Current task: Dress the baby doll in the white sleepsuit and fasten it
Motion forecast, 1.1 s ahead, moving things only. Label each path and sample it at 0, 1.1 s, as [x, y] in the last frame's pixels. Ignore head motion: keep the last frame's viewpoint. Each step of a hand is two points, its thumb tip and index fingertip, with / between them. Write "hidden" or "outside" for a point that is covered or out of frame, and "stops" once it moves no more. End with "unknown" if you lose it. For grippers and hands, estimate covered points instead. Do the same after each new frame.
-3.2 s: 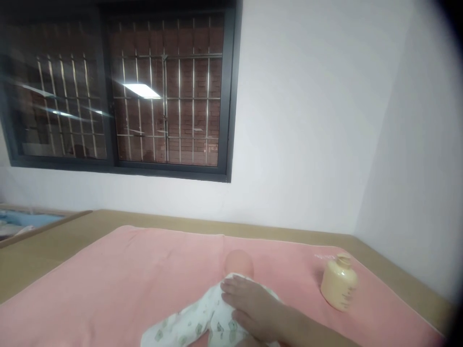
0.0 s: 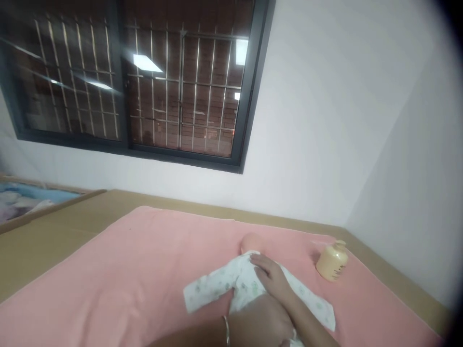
baby doll in white patterned sleepsuit: [255, 294] [269, 298]
left hand: outside/[308, 343] [290, 332]/[290, 336]
right hand: [257, 267]/[249, 260] [264, 260]/[258, 257]

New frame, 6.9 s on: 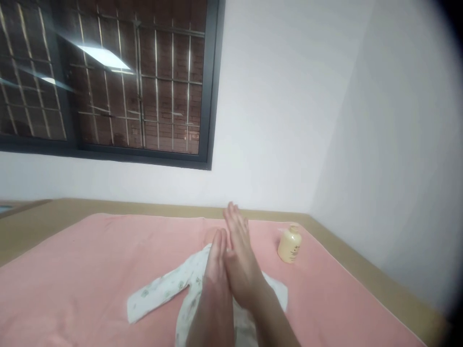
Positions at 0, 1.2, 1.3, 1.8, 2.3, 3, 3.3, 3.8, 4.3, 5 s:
baby doll in white patterned sleepsuit: [211, 289] [212, 287] [212, 289] [213, 293] [211, 294] [211, 296] [213, 297] [217, 307] [218, 300] [219, 300]
right hand: [226, 245]/[226, 210] [209, 272]/[202, 260] [212, 273]/[206, 262] [203, 273]/[197, 265] [204, 274]/[195, 276] [208, 283]/[193, 283] [210, 275]/[199, 265] [204, 266]/[194, 269] [233, 279]/[226, 273] [225, 246]/[228, 254]

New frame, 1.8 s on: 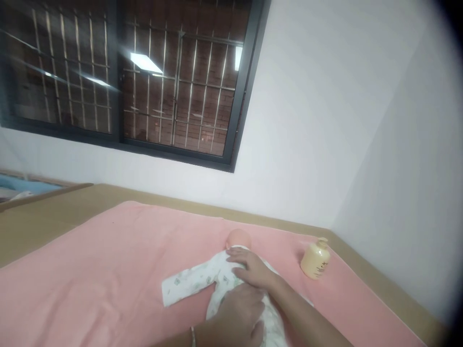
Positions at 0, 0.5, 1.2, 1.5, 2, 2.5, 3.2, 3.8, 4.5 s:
baby doll in white patterned sleepsuit: [240, 291] [240, 292] [240, 293] [243, 295] [246, 306] [247, 299] stops
left hand: [262, 325]/[264, 314] [261, 326]/[263, 318] [260, 325]/[269, 310] [260, 323]/[269, 311] [260, 319]/[267, 311] [247, 256]/[245, 267] [242, 263]/[231, 251] [244, 259]/[234, 256] [241, 262]/[232, 259]
right hand: [232, 270]/[225, 261] [236, 271]/[225, 271] [242, 280]/[225, 277] [240, 273]/[228, 261] [234, 263]/[223, 265] [265, 281]/[255, 274] [250, 247]/[250, 257] [249, 252]/[248, 259] [252, 249]/[251, 259]

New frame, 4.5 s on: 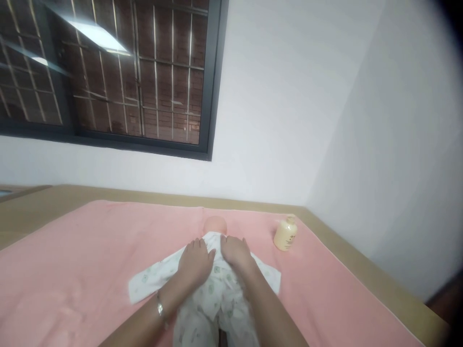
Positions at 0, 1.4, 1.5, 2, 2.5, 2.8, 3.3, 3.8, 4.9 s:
left hand: [212, 249]/[205, 247] [209, 244]/[207, 243] [209, 242]/[207, 245] [212, 243]/[207, 244] [212, 237]/[207, 245] [211, 237]/[207, 245] [210, 237]/[206, 246] [208, 237]/[206, 246] [213, 251]/[206, 242]
right hand: [223, 235]/[224, 244] [221, 244]/[224, 249] [219, 246]/[222, 252] [223, 236]/[225, 245] [222, 235]/[226, 242] [222, 235]/[226, 242] [221, 235]/[226, 242] [219, 243]/[227, 246] [221, 236]/[227, 244]

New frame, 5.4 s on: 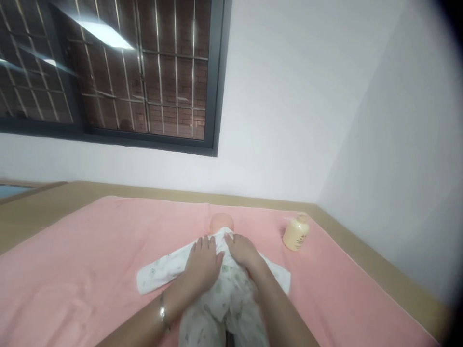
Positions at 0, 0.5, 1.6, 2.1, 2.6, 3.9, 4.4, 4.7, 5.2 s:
left hand: [220, 250]/[213, 239] [221, 251]/[217, 237] [220, 241]/[215, 245] [219, 241]/[215, 244] [222, 236]/[214, 245] [220, 238]/[213, 244] [220, 243]/[215, 238] [221, 251]/[217, 239] [219, 248]/[214, 240]

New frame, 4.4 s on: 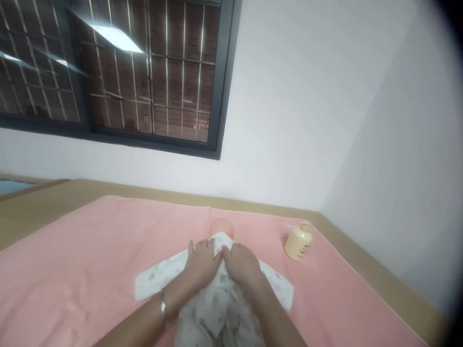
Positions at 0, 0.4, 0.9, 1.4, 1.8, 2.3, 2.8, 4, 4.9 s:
left hand: [220, 250]/[216, 244] [222, 258]/[217, 245] [220, 255]/[215, 246] [221, 250]/[217, 244] [221, 249]/[218, 247] [220, 253]/[218, 245] [221, 258]/[217, 244] [220, 246]/[213, 249] [246, 311]/[245, 296]
right hand: [226, 245]/[231, 253] [228, 241]/[230, 249] [229, 241]/[232, 248] [229, 243]/[230, 250] [226, 246]/[230, 253] [227, 242]/[230, 251] [230, 239]/[231, 251] [229, 240]/[233, 248] [234, 233]/[226, 228]

